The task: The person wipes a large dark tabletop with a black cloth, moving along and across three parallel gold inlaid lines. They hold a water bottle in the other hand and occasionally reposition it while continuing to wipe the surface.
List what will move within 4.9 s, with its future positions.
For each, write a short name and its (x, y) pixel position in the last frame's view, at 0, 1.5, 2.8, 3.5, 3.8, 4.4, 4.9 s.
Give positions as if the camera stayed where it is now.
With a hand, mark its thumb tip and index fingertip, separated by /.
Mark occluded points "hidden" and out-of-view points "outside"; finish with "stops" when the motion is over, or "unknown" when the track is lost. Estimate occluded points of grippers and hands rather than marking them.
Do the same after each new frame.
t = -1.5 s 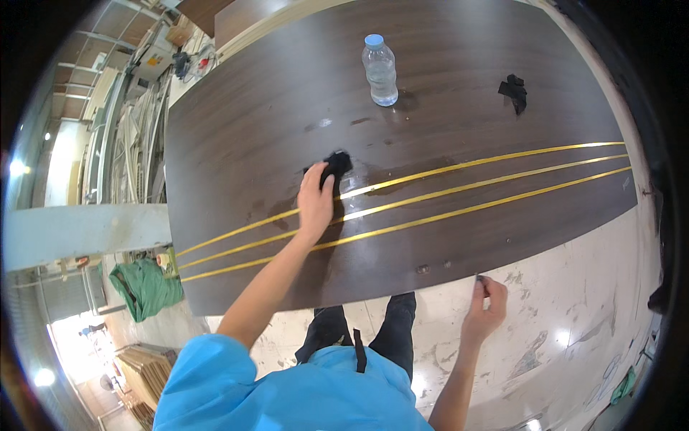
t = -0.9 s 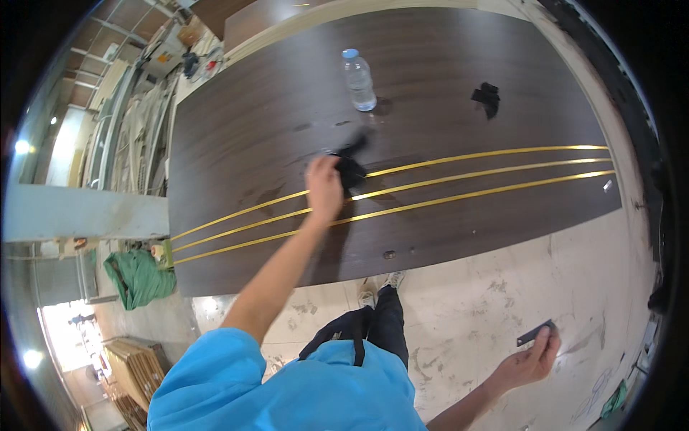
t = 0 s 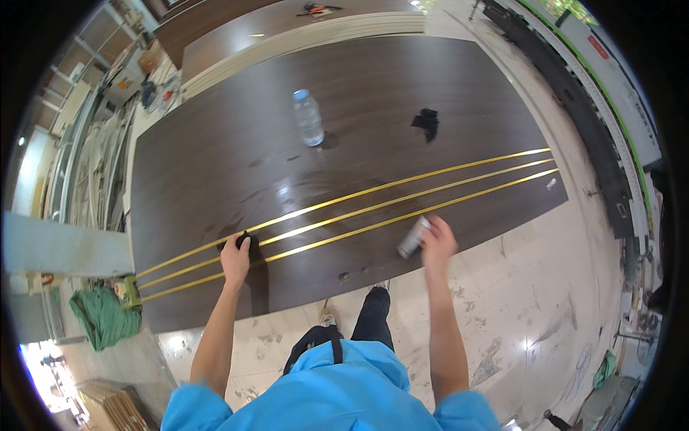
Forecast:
black cloth: (241, 240) (326, 221) (322, 228) stops
flat metal scraper blade: (413, 237) (369, 179) (374, 188) (384, 185) (391, 183) (400, 180) (375, 187)
left hand: (246, 237)/(241, 238) (331, 226)/(313, 223) (321, 233)/(306, 236) stops
right hand: (423, 229)/(427, 217) (371, 174)/(368, 175) (377, 178)/(372, 184) (387, 176)/(382, 182) (396, 173)/(390, 179) (400, 171)/(395, 176) (377, 178)/(373, 183)

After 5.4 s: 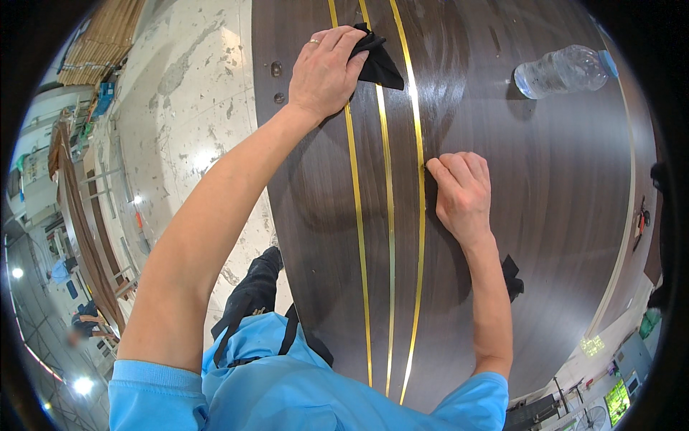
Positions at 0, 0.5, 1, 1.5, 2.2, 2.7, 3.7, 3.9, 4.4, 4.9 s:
black cloth: (375, 58) (375, 59) (375, 59) (376, 59) (426, 149) (388, 126) (385, 247) (350, 72) (362, 20) (345, 73)
flat metal scraper blade: (427, 163) (428, 176) (428, 201) (444, 213) (513, 279) (495, 300) (467, 355) (457, 322) (415, 192) (391, 172)
left hand: (366, 54)/(363, 34) (366, 55)/(363, 35) (367, 55)/(364, 35) (365, 55)/(363, 35) (398, 141)/(418, 126) (367, 136)/(383, 105) (363, 253)/(390, 233) (342, 86)/(333, 48) (350, 34)/(358, 4) (343, 82)/(370, 58)
right hand: (440, 176)/(434, 163) (443, 191)/(434, 176) (442, 213)/(435, 201) (457, 222)/(455, 213) (510, 290)/(513, 285) (492, 305)/(495, 300) (471, 355)/(478, 350) (462, 324)/(474, 317) (438, 182)/(450, 177) (420, 162)/(430, 160)

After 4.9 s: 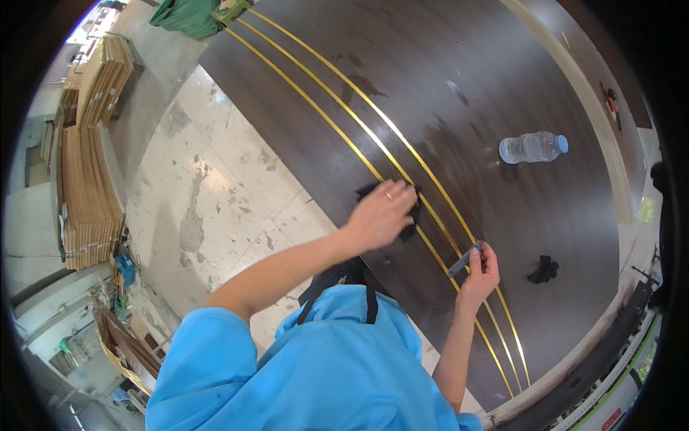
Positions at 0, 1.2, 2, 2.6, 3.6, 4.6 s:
black cloth: (405, 215) (326, 93) (290, 66) hidden hidden hidden
black cloth: (544, 269) (544, 269) (544, 269) (544, 268) (537, 259) (478, 370)
clear plastic bottle with blue cap: (532, 148) (532, 148) (532, 148) (532, 148) (532, 176) (512, 289)
flat metal scraper blade: (463, 262) (523, 224) (549, 179) stops
left hand: (408, 223)/(413, 196) (339, 93)/(325, 70) (297, 60)/(295, 52) (479, 165)/(483, 123) (526, 192)/(536, 164) (495, 297)/(515, 263)
right hand: (476, 249)/(478, 241) (536, 220)/(542, 215) (535, 207)/(537, 211) (541, 267)/(551, 274) (516, 266)/(519, 267) (490, 380)/(488, 380)

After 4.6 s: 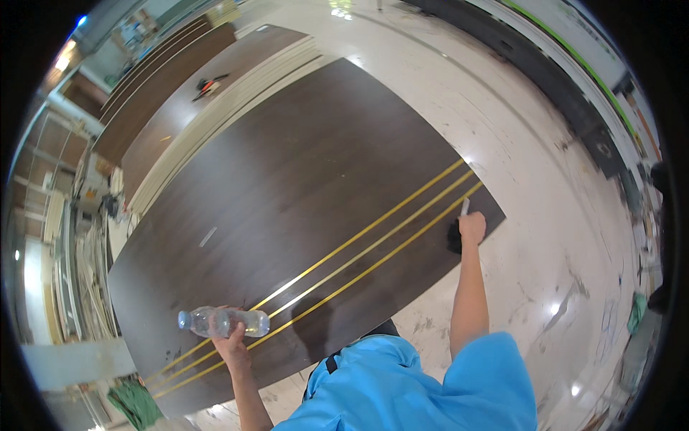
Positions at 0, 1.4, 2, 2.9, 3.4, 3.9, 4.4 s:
black cloth: (455, 236) (370, 287) (452, 198) (255, 314) (282, 263) (292, 294) (278, 329)
clear plastic bottle with blue cap: (224, 322) (257, 305) (245, 332) (225, 425) outside (202, 429) (193, 405)
flat metal scraper blade: (465, 206) (358, 164) stops
left hand: (243, 326)/(223, 308) (274, 311)/(256, 292) (264, 337)/(240, 319) (244, 424)/(225, 413) outside (218, 428)/(204, 419) (208, 409)/(196, 395)
right hand: (464, 219)/(468, 219) (365, 308)/(359, 298) (443, 206)/(452, 191) (264, 339)/(252, 327) (268, 294)/(264, 279) (277, 317)/(272, 299) (266, 341)/(269, 332)

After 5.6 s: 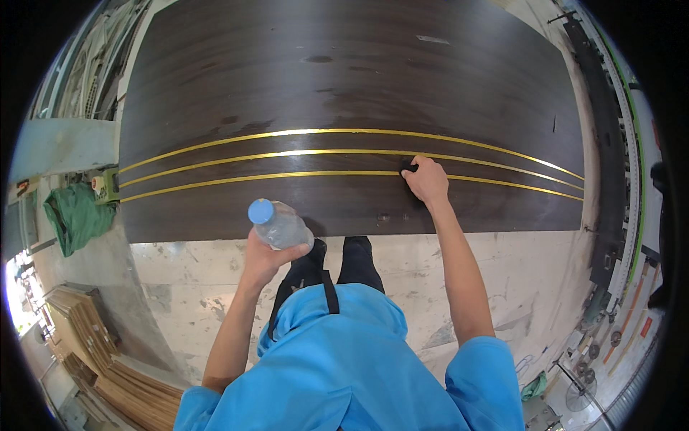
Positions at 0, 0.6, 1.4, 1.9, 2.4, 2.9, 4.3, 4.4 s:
black cloth: (410, 172) (438, 196) (421, 225) (426, 186) (402, 178) (422, 181) (438, 180) (437, 180)
clear plastic bottle with blue cap: (281, 226) (339, 227) (399, 218) (346, 213) (291, 224) (302, 225) (311, 230) (310, 230)
left hand: (308, 254)/(289, 213) (340, 261)/(337, 221) (380, 244)/(378, 212) (358, 236)/(351, 199) (304, 233)/(293, 201) (302, 229)/(299, 199) stops
right hand: (417, 174)/(426, 168) (435, 180)/(433, 173) (432, 204)/(419, 197) (434, 174)/(438, 174) (402, 176)/(408, 174) (414, 175)/(423, 172) (430, 174)/(440, 171) (430, 175)/(440, 171)

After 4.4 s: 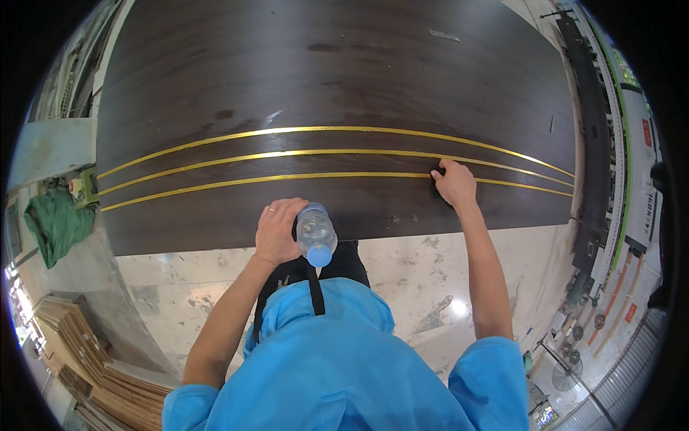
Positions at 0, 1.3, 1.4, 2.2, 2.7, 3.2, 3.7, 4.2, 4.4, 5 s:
black cloth: (439, 178) (424, 175) (434, 183) (435, 189) (436, 192) (424, 188) (385, 244) (385, 230) (380, 232) (382, 205)
clear plastic bottle with blue cap: (315, 233) (322, 232) (323, 232) (326, 231) (329, 231) (328, 228) (343, 231) (346, 227) (349, 227) (322, 216)
left hand: (309, 234)/(305, 204) (309, 234)/(308, 203) (309, 234)/(307, 203) (312, 233)/(308, 202) (313, 234)/(310, 203) (313, 234)/(310, 200) (324, 259)/(326, 216) (317, 258)/(327, 213) (321, 257)/(330, 213) (323, 242)/(318, 203)
right hand: (434, 172)/(443, 168) (420, 175)/(429, 172) (424, 178)/(433, 173) (422, 176)/(431, 169) (422, 176)/(429, 170) (420, 174)/(426, 167) (392, 224)/(376, 221) (392, 215)/(374, 204) (383, 214)/(368, 202) (381, 194)/(385, 194)

